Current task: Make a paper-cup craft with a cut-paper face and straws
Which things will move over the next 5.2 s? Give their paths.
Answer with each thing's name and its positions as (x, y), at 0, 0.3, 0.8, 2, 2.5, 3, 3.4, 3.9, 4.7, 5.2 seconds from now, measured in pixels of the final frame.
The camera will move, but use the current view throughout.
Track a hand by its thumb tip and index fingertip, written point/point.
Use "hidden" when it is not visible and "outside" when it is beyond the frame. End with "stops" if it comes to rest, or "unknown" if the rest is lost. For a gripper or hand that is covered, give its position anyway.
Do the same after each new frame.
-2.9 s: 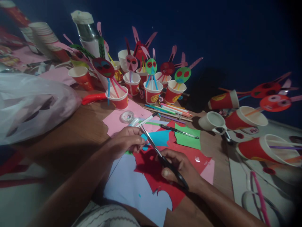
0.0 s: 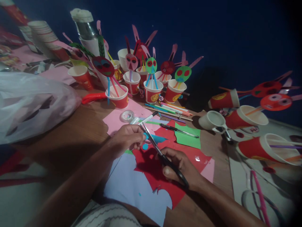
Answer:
black-handled scissors: (163, 158) (163, 158) (163, 158) (163, 157) (166, 151) (170, 154) (151, 170) (154, 172) stops
bright blue paper piece: (156, 139) (156, 139) (156, 139) (154, 135) (152, 124) stops
small blue paper circle: hidden hidden hidden hidden (147, 131) (133, 115) (137, 119) (159, 144) (164, 154) (163, 155)
left hand: (147, 137)/(142, 140) (146, 137)/(141, 140) (146, 137)/(141, 140) (146, 137)/(140, 139) (147, 132)/(143, 137) (134, 118)/(131, 123) (138, 121)/(134, 127) (158, 144)/(155, 152) (164, 150)/(159, 157) (161, 154)/(158, 157)
right hand: (160, 175)/(158, 163) (160, 175)/(159, 163) (159, 176)/(159, 163) (159, 173)/(158, 161) (162, 161)/(161, 154) (178, 163)/(167, 149) (167, 182)/(158, 176) (173, 148)/(170, 151) (167, 154)/(171, 159) (166, 153)/(167, 157)

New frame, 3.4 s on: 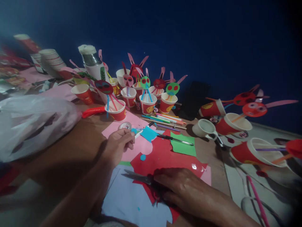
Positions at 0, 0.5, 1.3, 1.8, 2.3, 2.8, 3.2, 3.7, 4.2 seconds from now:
small blue paper circle: (134, 131) (155, 154) (160, 163) (159, 164) (159, 157) (157, 158) (158, 156) (157, 154) (159, 153)
left hand: (135, 133)/(131, 139) (154, 154)/(151, 162) (160, 160)/(156, 167) (158, 163)/(154, 167) (138, 142)/(136, 145) (142, 157)/(142, 158) (140, 159)/(141, 159) (145, 160)/(147, 163) (151, 166)/(155, 170)
right hand: (165, 193)/(156, 187) (167, 157)/(165, 160) (163, 164)/(167, 168) (161, 163)/(163, 166) (163, 159)/(164, 163) (161, 160)/(160, 162) (161, 158)/(161, 161) (161, 155)/(160, 158) (163, 156)/(161, 158)

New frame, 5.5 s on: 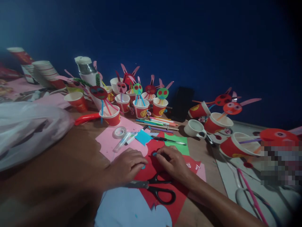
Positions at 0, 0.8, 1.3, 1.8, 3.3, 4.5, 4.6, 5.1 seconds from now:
small blue paper circle: (143, 166) (136, 159) (136, 163) (135, 166) hidden hidden (136, 165) (135, 166)
small blue paper circle: (155, 154) (157, 153) (154, 158) (149, 165) (151, 162) (142, 170) stops
left hand: (142, 163)/(148, 166) (137, 152)/(139, 154) (143, 157)/(142, 160) (145, 168)/(147, 172) (142, 165)/(148, 168) (134, 171)/(141, 170) (134, 172)/(141, 169) (131, 161)/(136, 159)
right hand: (158, 154)/(158, 158) (161, 153)/(161, 157) (157, 157)/(157, 162) (153, 164)/(154, 169) (155, 163)/(158, 167) (150, 163)/(153, 166) (147, 176)/(151, 170) (152, 183)/(155, 178)

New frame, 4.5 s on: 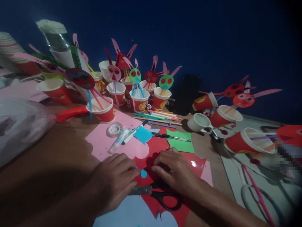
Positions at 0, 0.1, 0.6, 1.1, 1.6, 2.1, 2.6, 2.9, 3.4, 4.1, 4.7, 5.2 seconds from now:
black-handled scissors: (153, 191) (153, 192) (152, 188) (168, 157) (164, 157) (163, 157) (167, 160) stops
white marker: (130, 137) (130, 137) (130, 137) (130, 137) (130, 137) (130, 133) (120, 117) (118, 130) (110, 130) (112, 130) (113, 130) (127, 147)
black marker cap: (144, 123) (144, 123) (144, 123) (144, 123) (144, 123) (146, 121) (130, 102) (126, 116) (117, 116) (121, 117) (123, 117) (143, 142)
left hand: (135, 179)/(143, 177) (135, 180)/(142, 176) (130, 168)/(136, 165) (133, 181)/(139, 183) (125, 140)/(130, 138) (134, 132)/(131, 134) (119, 125)/(116, 126) (114, 140)/(114, 138) (107, 139)/(108, 136) (108, 139)/(108, 136) (109, 139)/(109, 136) (116, 153)/(123, 150)
right hand: (152, 167)/(156, 170) (150, 185)/(154, 176) (157, 192)/(160, 186) (167, 157)/(170, 156) (165, 159)/(168, 157) (163, 155)/(166, 156) (165, 147)/(166, 151) (154, 131)/(152, 132) (157, 123)/(156, 127) (151, 121)/(153, 123) (156, 123)/(156, 125) (152, 120)/(152, 122)

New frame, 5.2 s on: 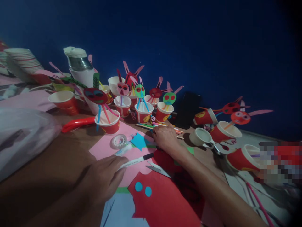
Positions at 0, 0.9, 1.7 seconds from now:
black marker cap: (149, 156) (143, 153) (143, 153)
left hand: (123, 168)/(129, 165) (125, 169)/(130, 165) (127, 169)/(132, 171)
right hand: (155, 132)/(156, 135) (152, 155)/(150, 158) (165, 137)/(164, 139)

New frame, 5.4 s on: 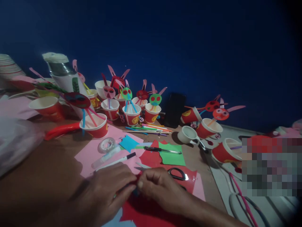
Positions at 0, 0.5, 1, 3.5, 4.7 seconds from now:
white marker: (116, 162) (116, 162) (118, 168) (172, 161) (157, 188)
black marker cap: (131, 155) (131, 155) (132, 165) hidden (130, 225)
left hand: (131, 184)/(138, 184) (113, 156)/(118, 156) (117, 168)/(120, 170) outside outside
right hand: (140, 183)/(143, 193) (150, 165)/(149, 168) (150, 165)/(149, 168) (169, 159)/(163, 154) (149, 193)/(147, 184)

